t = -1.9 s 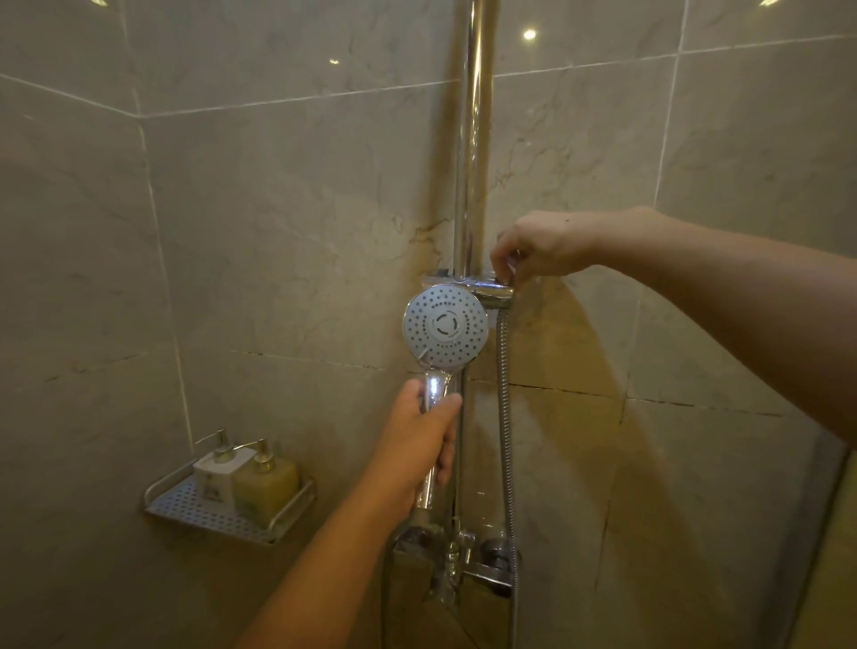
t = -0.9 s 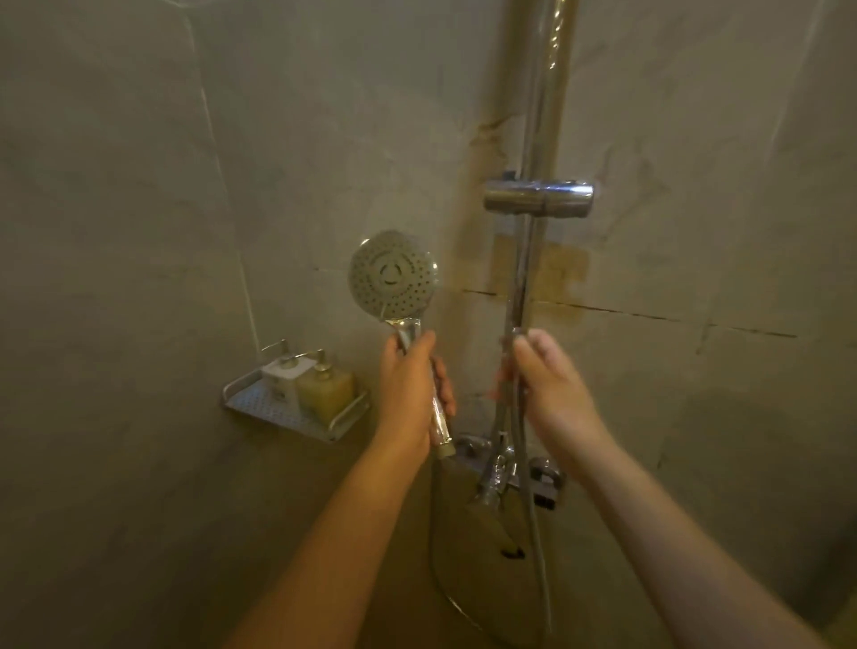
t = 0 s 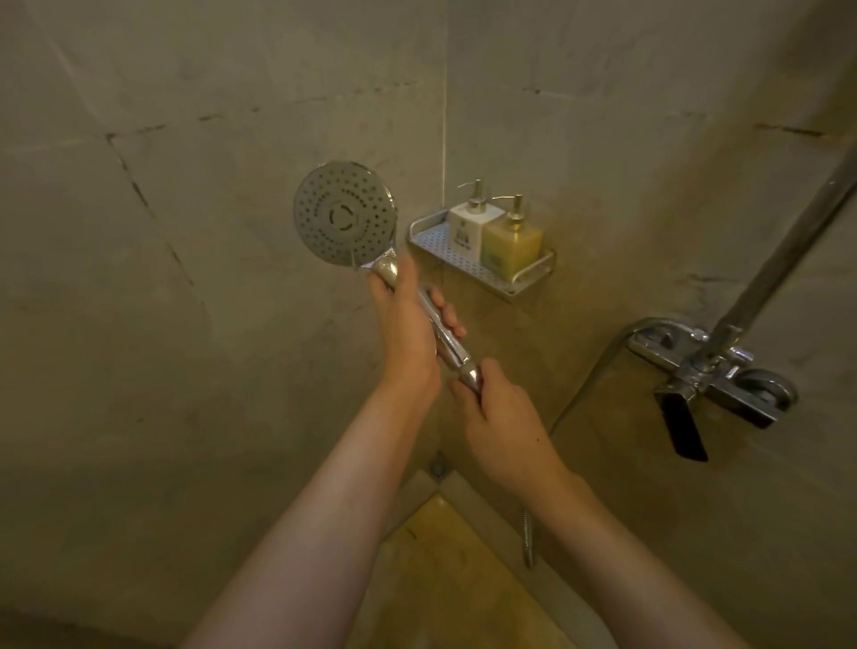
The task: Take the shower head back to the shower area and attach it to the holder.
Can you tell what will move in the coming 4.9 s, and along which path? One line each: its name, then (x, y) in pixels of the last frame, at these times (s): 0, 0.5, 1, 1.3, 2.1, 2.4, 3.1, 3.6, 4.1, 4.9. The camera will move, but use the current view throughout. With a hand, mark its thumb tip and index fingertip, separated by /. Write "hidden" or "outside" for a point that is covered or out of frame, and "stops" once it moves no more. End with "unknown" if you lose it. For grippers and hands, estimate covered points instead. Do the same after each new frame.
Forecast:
chrome handheld shower head: (366, 245) (385, 254) (375, 291) (391, 287) (422, 276) (436, 275) (424, 269) (430, 287) (486, 262) (456, 293)
flexible metal shower hose: (528, 549) (521, 574) (556, 551) (579, 526) (535, 513) (536, 562) (515, 551) (587, 384) (531, 568) (542, 583)
left hand: (412, 257)/(412, 268) (453, 280)/(428, 302) (445, 299)/(436, 323) (455, 299)/(438, 327) (467, 290)/(452, 314) (479, 298)/(475, 313) (446, 269)/(471, 312) (500, 291)/(473, 317) (533, 294)/(510, 304) (521, 312)/(509, 331)
right hand: (452, 379)/(475, 397) (455, 396)/(479, 411) (481, 397)/(494, 405) (464, 404)/(496, 412) (466, 414)/(491, 423) (470, 415)/(500, 427) (460, 410)/(493, 431) (478, 414)/(490, 428) (488, 421)/(518, 443) (495, 424)/(518, 444)

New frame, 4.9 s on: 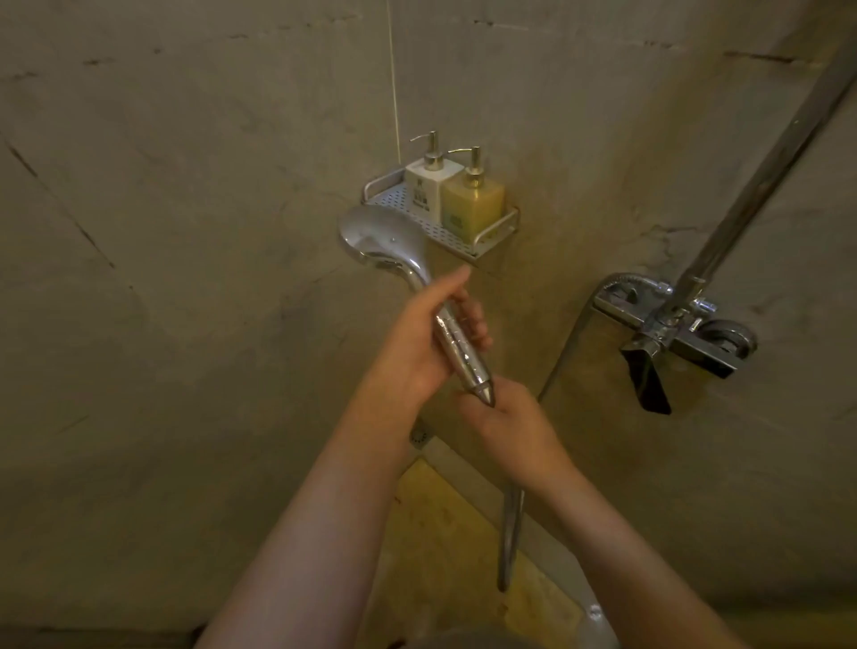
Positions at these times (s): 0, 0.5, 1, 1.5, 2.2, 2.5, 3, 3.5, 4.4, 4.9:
chrome handheld shower head: (406, 260) (408, 275) (428, 233) (355, 281) (382, 267) (350, 277) (405, 254) (391, 263) (392, 296) (437, 270)
flexible metal shower hose: (508, 555) (552, 348) (471, 571) (550, 357) (491, 561) (545, 356) (475, 573) (538, 346) (543, 342) (473, 572)
left hand: (478, 277)/(466, 298) (466, 306)/(448, 324) (472, 272)/(468, 285) (436, 292)/(414, 314) (428, 285)/(414, 308) (447, 291)/(415, 323) (468, 266)/(468, 291) (463, 291)/(430, 328) (473, 305)/(453, 332) (491, 312)/(467, 341)
right hand: (458, 397)/(480, 417) (468, 410)/(482, 430) (435, 409)/(473, 424) (444, 406)/(468, 428) (438, 417)/(461, 439) (443, 420)/(461, 439) (418, 423)/(464, 437) (447, 425)/(474, 438) (480, 410)/(490, 429) (440, 433)/(467, 450)

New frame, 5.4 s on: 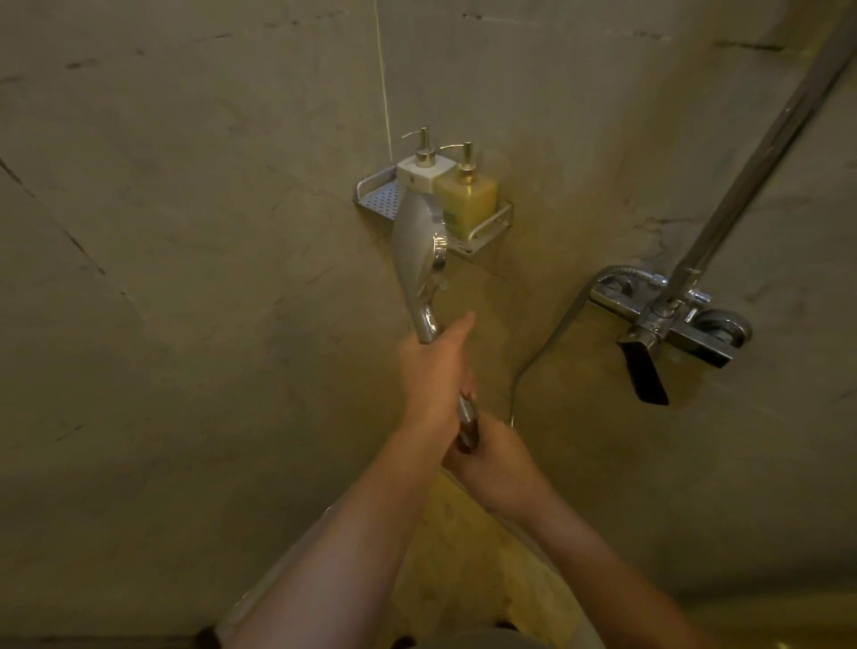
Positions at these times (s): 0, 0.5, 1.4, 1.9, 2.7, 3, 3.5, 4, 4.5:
chrome handheld shower head: (422, 284) (439, 283) (368, 334) (362, 323) (333, 322) (326, 320) (314, 323) (311, 316) (323, 320)
flexible metal shower hose: (536, 359) (504, 511) (467, 468) (476, 483) (465, 458) (465, 456) (486, 482) (469, 449) (477, 465)
chrome faucet lever: (645, 373) (643, 376) (644, 354) stops
left hand: (475, 318)/(449, 351) (474, 339)/(459, 354) (382, 378)/(375, 383) (377, 364)/(374, 371) (353, 362)/(349, 369) (347, 363)/(342, 370) (336, 361)/(334, 371) (331, 354)/(330, 360) (344, 358)/(345, 365)
right hand: (434, 444)/(447, 440) (628, 330)/(651, 377) (620, 324)/(617, 372) (618, 324)/(614, 367) (621, 322)/(614, 367) (619, 322)/(615, 367) (621, 322)/(614, 368) (621, 323)/(612, 369) (622, 322)/(610, 375)

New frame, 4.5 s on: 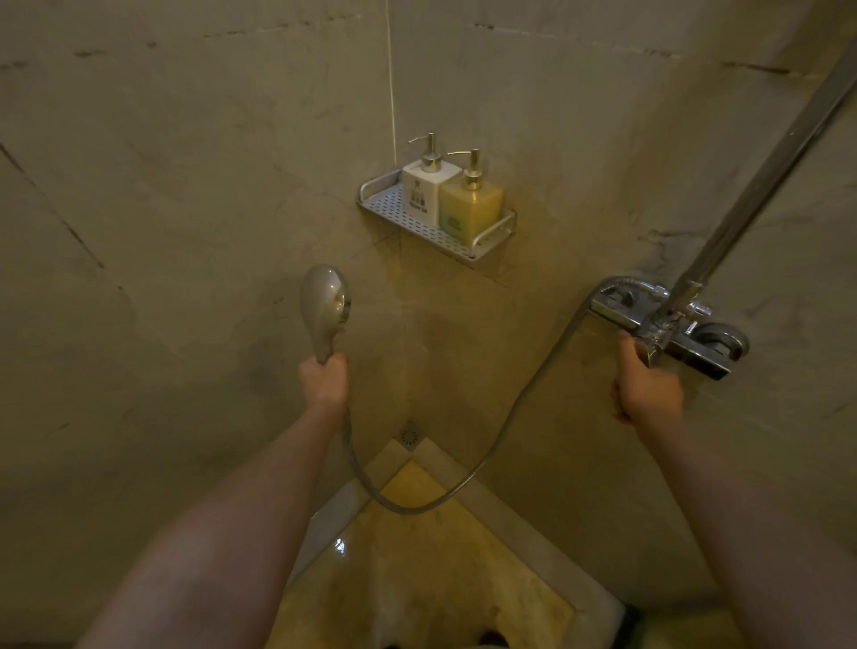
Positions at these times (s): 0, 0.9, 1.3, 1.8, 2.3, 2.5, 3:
chrome handheld shower head: (324, 321) (419, 314) (507, 280) (789, 214) outside hidden hidden
flexible metal shower hose: (475, 471) (483, 463) (516, 481) (613, 468) outside outside outside
chrome faucet lever: (647, 363) (645, 370) (635, 381) (673, 378) (673, 378) (673, 378) hidden
left hand: (344, 360)/(345, 367) (428, 361)/(427, 370) (517, 330)/(510, 329) (774, 282)/(756, 288) outside outside outside
right hand: (624, 332)/(610, 384) (624, 342)/(620, 385) (625, 353)/(627, 375) (681, 307)/(679, 278) outside outside unknown

